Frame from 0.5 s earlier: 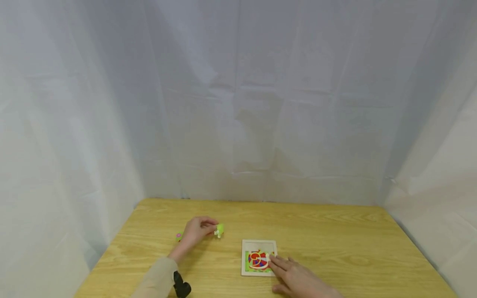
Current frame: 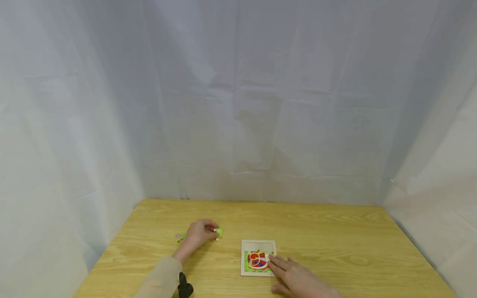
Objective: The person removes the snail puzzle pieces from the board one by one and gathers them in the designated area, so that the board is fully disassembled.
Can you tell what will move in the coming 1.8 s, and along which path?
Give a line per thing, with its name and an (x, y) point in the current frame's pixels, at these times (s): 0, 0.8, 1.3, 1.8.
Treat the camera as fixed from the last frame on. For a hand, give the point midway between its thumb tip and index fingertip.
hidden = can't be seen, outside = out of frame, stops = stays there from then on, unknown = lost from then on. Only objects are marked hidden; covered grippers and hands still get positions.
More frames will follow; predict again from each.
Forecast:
left hand: (213, 229) (214, 222) (230, 228) (242, 238)
right hand: (260, 270) (261, 268) (257, 263) (250, 272)

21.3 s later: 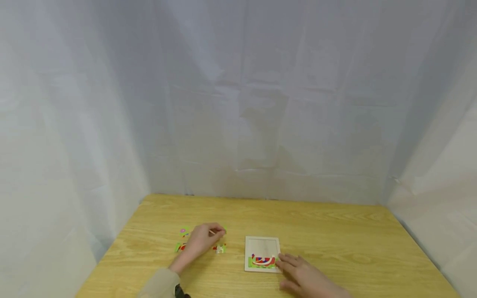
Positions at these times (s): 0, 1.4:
left hand: (220, 230) (250, 246)
right hand: (269, 267) (257, 273)

